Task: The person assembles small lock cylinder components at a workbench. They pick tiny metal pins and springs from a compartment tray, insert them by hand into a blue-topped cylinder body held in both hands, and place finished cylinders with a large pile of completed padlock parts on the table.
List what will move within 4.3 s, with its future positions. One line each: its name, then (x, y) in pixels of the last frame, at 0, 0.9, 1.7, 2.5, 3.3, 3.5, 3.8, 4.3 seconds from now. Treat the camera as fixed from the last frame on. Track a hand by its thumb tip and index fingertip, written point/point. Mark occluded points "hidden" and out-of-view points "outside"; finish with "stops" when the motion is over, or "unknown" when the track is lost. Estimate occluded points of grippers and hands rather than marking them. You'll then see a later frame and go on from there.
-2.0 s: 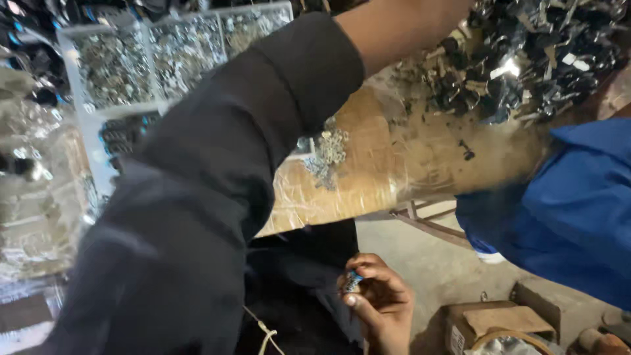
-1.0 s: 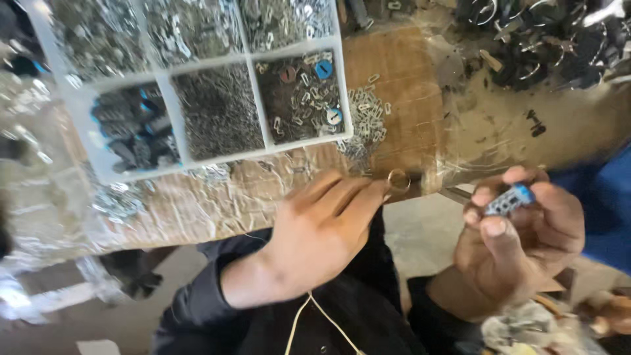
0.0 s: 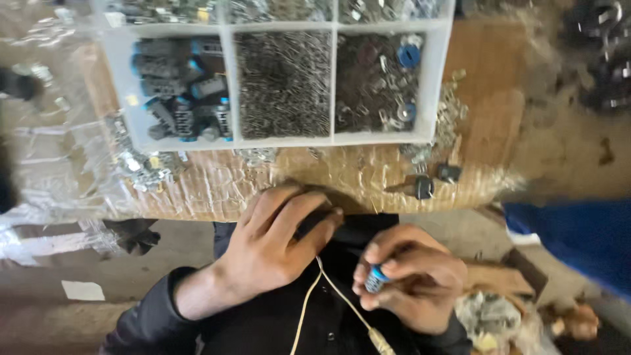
grey lock cylinder with blue top: (376, 279) (293, 244) (341, 232) (280, 241) (346, 238) (339, 230) (369, 257) (436, 245)
left hand: (332, 227)/(343, 204) (274, 242)/(258, 236) (237, 215)/(220, 197) (263, 167)/(253, 136) (330, 242)/(327, 237) (325, 252)/(326, 236) (345, 255)/(350, 218) (379, 206)/(392, 174)
right hand: (371, 291)/(387, 263) (289, 265)/(294, 227) (338, 249)/(342, 213) (298, 258)/(291, 227) (343, 254)/(349, 222) (334, 249)/(341, 220) (369, 274)/(378, 247) (430, 265)/(453, 239)

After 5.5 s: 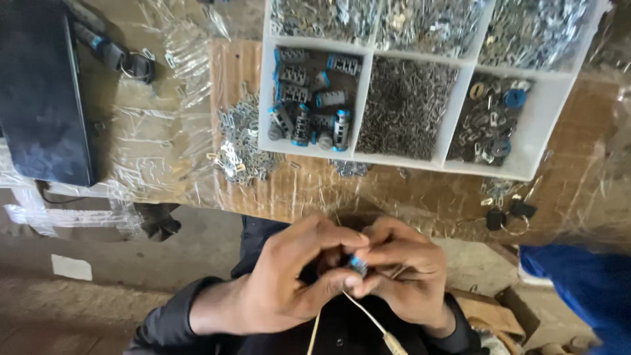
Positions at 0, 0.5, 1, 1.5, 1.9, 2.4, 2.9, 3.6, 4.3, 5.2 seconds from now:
grey lock cylinder with blue top: (359, 264) (412, 267) (403, 263) (418, 267) (422, 261) (394, 270) (416, 286) (393, 278) (490, 294) (439, 275)
left hand: (354, 278)/(357, 243) (356, 230)/(361, 200) (358, 241)/(374, 223) (351, 229)/(367, 207) (337, 210)/(350, 203) (380, 290)/(397, 275) (364, 251)/(373, 242) (363, 254)/(381, 251) (460, 233)/(495, 209) (401, 274)/(415, 272)
right hand: (359, 288)/(363, 258) (406, 287)/(420, 253) (400, 281)/(412, 249) (415, 282)/(429, 251) (418, 279)/(431, 237) (390, 282)/(398, 259) (415, 300)/(423, 270) (395, 295)/(402, 264) (481, 317)/(506, 289) (432, 296)/(452, 263)

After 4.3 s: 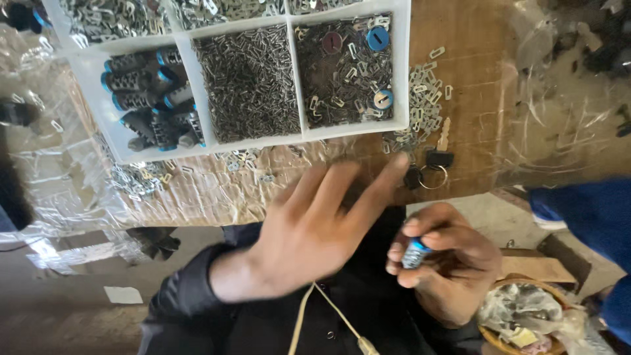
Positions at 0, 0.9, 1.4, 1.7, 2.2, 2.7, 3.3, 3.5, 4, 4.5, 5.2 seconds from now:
grey lock cylinder with blue top: (414, 253) (354, 244) (339, 274) (417, 253) (341, 238) (380, 271) (390, 263) (393, 261) (542, 247) (286, 253) hidden
pair of black-headed keys on a ring: (429, 171) (429, 171) (429, 171) (429, 171) (429, 171) (429, 171) (429, 171) (429, 171) (430, 168) (212, 267) hidden
left hand: (358, 195)/(378, 161) (307, 251)/(302, 247) (330, 271)/(346, 248) (352, 217)/(364, 183) (324, 260)/(324, 249) (365, 287)/(380, 281) (404, 283)/(430, 276) (383, 297)/(400, 288) (387, 216)/(394, 181) (239, 264)/(217, 262) (128, 139)/(124, 88)
right hand: (408, 280)/(427, 244) (351, 267)/(364, 229) (348, 296)/(350, 260) (415, 268)/(423, 234) (344, 259)/(350, 221) (383, 297)/(377, 255) (415, 287)/(411, 249) (393, 285)/(393, 248) (543, 264)/(547, 240) (293, 251)/(295, 219) (295, 182)/(289, 131)

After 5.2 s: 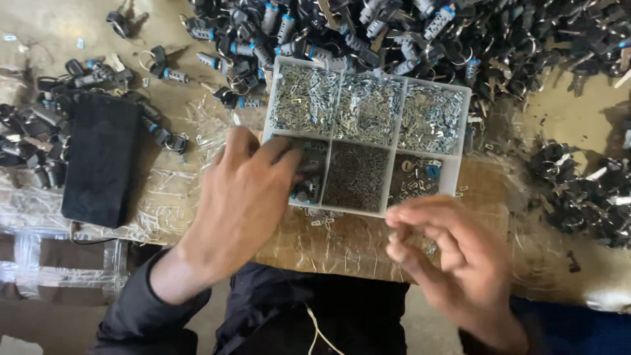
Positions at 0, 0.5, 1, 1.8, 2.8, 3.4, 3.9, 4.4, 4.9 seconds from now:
left hand: (269, 190)/(286, 162) (389, 220)/(417, 189) (350, 186)/(356, 167) (372, 182)/(378, 165) (371, 201)/(377, 188) (381, 193)/(387, 177) (359, 191)/(376, 171) (375, 183)/(358, 165) (392, 181)/(372, 156)
right hand: (396, 243)/(404, 214) (400, 192)/(384, 176) (410, 174)/(405, 161) (397, 191)/(406, 156) (386, 203)/(400, 179) (385, 191)/(398, 178) (400, 186)/(413, 161) (396, 197)/(412, 178) (390, 189)/(406, 169)

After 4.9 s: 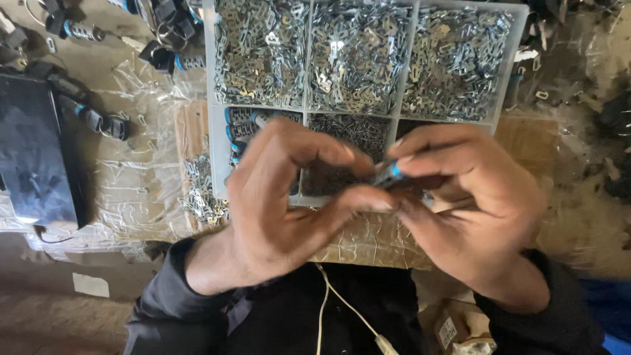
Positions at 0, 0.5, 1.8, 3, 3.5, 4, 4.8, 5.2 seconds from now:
grey lock cylinder with blue top: (386, 175) (395, 163) (401, 176) (402, 168) (408, 156) (402, 174) (406, 172) (409, 158)
left hand: (383, 183)/(352, 152) (366, 173)/(353, 152) (376, 182)/(351, 174) (372, 184)/(359, 172) (367, 162)/(373, 145) (375, 186)/(351, 175) (379, 178)/(362, 161) (348, 170)/(360, 154)
right hand: (386, 179)/(407, 153) (388, 176)/(407, 146) (388, 185)/(413, 169) (395, 179)/(413, 156) (408, 170)/(424, 138) (394, 183)/(414, 164) (401, 178)/(422, 157) (413, 173)/(425, 145)

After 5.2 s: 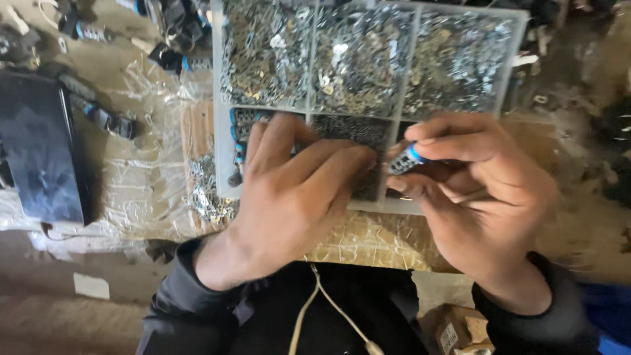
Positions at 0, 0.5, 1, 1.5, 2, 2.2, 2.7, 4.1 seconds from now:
grey lock cylinder with blue top: (406, 159) (558, 334) (451, 319) (585, 351) (536, 291) (480, 324) (365, 327) (357, 303)
left hand: (348, 170)/(359, 154) (383, 250)/(399, 238) (567, 137)/(590, 126) (434, 337)/(446, 333) (376, 287)/(392, 281) (333, 286)/(353, 273) (318, 268)/(324, 245) (341, 324)/(347, 316)
right hand: (410, 173)/(422, 146) (540, 343)/(585, 328) (437, 332)/(470, 319) (552, 341)/(617, 347) (504, 303)/(564, 288) (465, 338)/(513, 316) (365, 338)/(376, 311) (359, 317)/(363, 291)

